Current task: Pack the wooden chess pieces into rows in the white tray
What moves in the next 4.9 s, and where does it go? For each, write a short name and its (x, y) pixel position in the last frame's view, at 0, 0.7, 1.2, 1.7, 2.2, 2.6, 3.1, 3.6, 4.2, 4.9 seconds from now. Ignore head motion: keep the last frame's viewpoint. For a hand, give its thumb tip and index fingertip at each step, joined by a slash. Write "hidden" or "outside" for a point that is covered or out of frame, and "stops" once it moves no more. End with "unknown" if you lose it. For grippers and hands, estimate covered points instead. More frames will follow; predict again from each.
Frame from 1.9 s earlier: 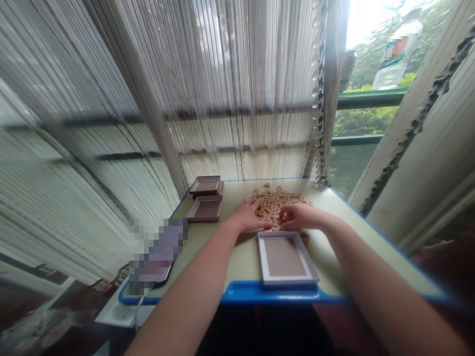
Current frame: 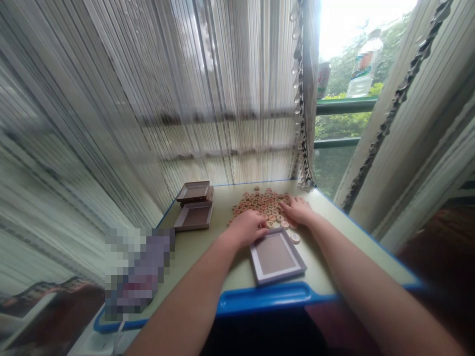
left hand: (270, 233)/(265, 233) (254, 218)/(257, 221) (254, 203)/(254, 205) (260, 208)/(257, 208) (255, 205)/(252, 208) (246, 200)/(246, 197) (242, 202)/(239, 204) (239, 205)/(235, 203) (253, 209)/(254, 211) (251, 203)/(253, 200)
right hand: (280, 203)/(289, 196) (277, 204)/(275, 203) (270, 210)/(266, 209) (271, 208)/(268, 203) (283, 201)/(283, 198) (293, 201)/(291, 196) (298, 203)/(297, 205) (297, 201)/(294, 201) (270, 210)/(265, 206) (290, 201)/(293, 191)

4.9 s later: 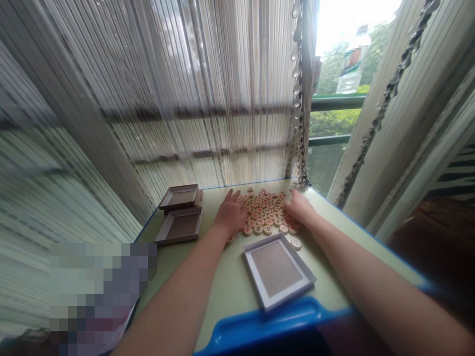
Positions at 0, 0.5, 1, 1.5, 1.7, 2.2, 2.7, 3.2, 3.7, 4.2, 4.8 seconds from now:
white shallow tray: (277, 270) (277, 270) (277, 270) (277, 270) (280, 270) (263, 259) (262, 258) (261, 263) (265, 266) stops
round wooden chess piece: hidden hidden hidden hidden hidden hidden (261, 212) (249, 241) (244, 251) stops
left hand: (245, 206)/(246, 203) (221, 197)/(227, 195) (203, 203)/(211, 200) (247, 214)/(246, 216) (267, 238)/(260, 241) (258, 234)/(254, 234) (235, 225)/(231, 228) (242, 238)/(238, 240) (241, 242)/(232, 247) (239, 243)/(236, 248) (238, 243)/(239, 245)
right hand: (286, 202)/(287, 191) (269, 210)/(266, 209) (265, 227)/(264, 230) (262, 212)/(262, 215) (261, 212)/(260, 213) (261, 212)/(262, 212) (259, 212)/(261, 211) (253, 238)/(253, 237) (248, 253)/(244, 251) (241, 253)/(245, 249) (245, 246)/(246, 244)

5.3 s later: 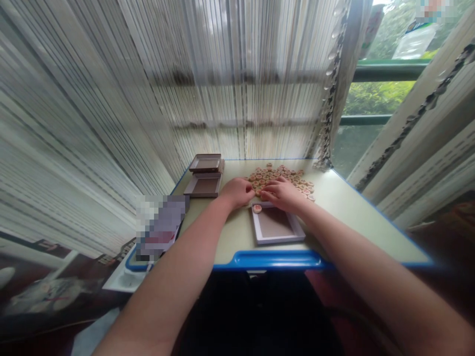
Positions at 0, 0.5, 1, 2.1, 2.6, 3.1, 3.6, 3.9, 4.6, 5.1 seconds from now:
round wooden chess piece: hidden (265, 198) (273, 193) (266, 217) (262, 219) stops
left hand: (255, 193)/(251, 196) (253, 191)/(251, 194) (253, 190)/(250, 192) (250, 201)/(244, 205) (254, 204)/(247, 207) (255, 205)/(250, 207) (252, 202)/(249, 206) (251, 191)/(249, 192) (253, 189)/(252, 191) (249, 186)/(249, 188)
right hand: (262, 194)/(261, 196) (267, 193)/(268, 196) (272, 191)/(274, 191) (270, 220)/(269, 220) (271, 222)/(267, 219) (262, 220)/(262, 219) (262, 212)/(262, 210) (271, 191)/(270, 192) (274, 190)/(272, 190) (271, 192)/(268, 188)

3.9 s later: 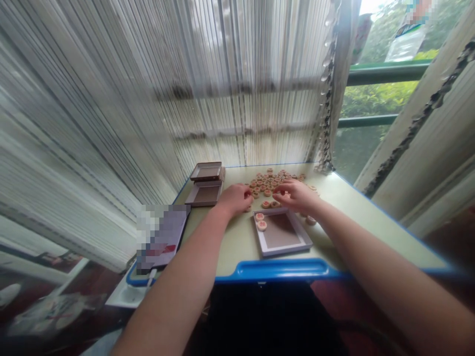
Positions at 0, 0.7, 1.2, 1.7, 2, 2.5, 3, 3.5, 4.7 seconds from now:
round wooden chess piece: hidden hidden (271, 199) (273, 196) (273, 192) (274, 226) (273, 226) (263, 216) (262, 217)
left hand: (252, 199)/(251, 199) (254, 196)/(254, 198) (250, 193)/(251, 196) (249, 194)/(249, 198) (248, 192)/(247, 196) (248, 194)/(248, 195) (252, 195)/(251, 197) (254, 211)/(256, 214) (258, 215)/(256, 217)
right hand: (273, 198)/(272, 198) (276, 196)/(274, 196) (273, 199)/(270, 194) (274, 197)/(273, 193) (272, 194)/(274, 195) (280, 226)/(276, 224) (280, 230)/(275, 226) (263, 221)/(265, 218) (267, 216)/(268, 214)

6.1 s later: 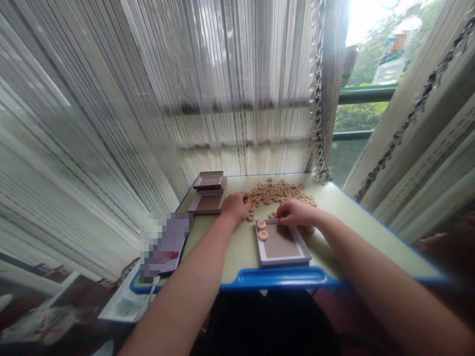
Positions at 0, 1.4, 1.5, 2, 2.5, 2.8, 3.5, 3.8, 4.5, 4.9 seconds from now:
left hand: (250, 200)/(248, 203) (243, 203)/(250, 197) (244, 203)/(252, 200) (254, 209)/(255, 206) (255, 210)/(255, 207) (250, 208)/(250, 203) (258, 211)/(258, 208) (257, 212)/(257, 208) (261, 204)/(264, 198) (261, 199)/(263, 195)
right hand: (282, 221)/(279, 222) (277, 205)/(267, 203) (274, 203)/(262, 198) (270, 204)/(265, 204) (270, 203)/(267, 199) (271, 201)/(266, 194) (265, 202)/(261, 200) stops

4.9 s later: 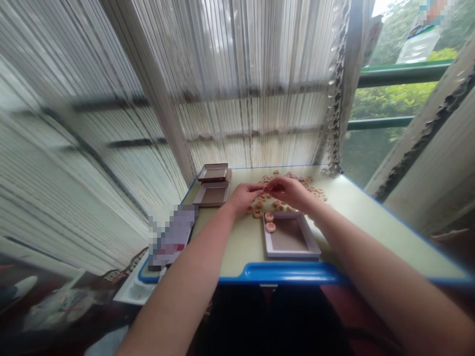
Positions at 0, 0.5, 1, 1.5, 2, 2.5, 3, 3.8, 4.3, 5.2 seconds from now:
round wooden chess piece: (265, 189) (265, 194) (276, 213) (270, 223) stops
left hand: (268, 192)/(269, 187) (266, 198)/(273, 193) (255, 197)/(262, 195) (255, 197)/(261, 193) (258, 198)/(263, 195) (259, 201)/(262, 197) (258, 201)/(261, 197) (260, 202)/(262, 198) (264, 203)/(262, 201) (276, 200)/(273, 192)
right hand: (269, 194)/(267, 191) (267, 198)/(265, 193) (278, 219)/(274, 212) (272, 232)/(269, 227) (271, 230)/(268, 223) (273, 230)/(269, 226) (281, 228)/(277, 233) (273, 229)/(272, 227) (281, 206)/(282, 207) (277, 204)/(275, 196)

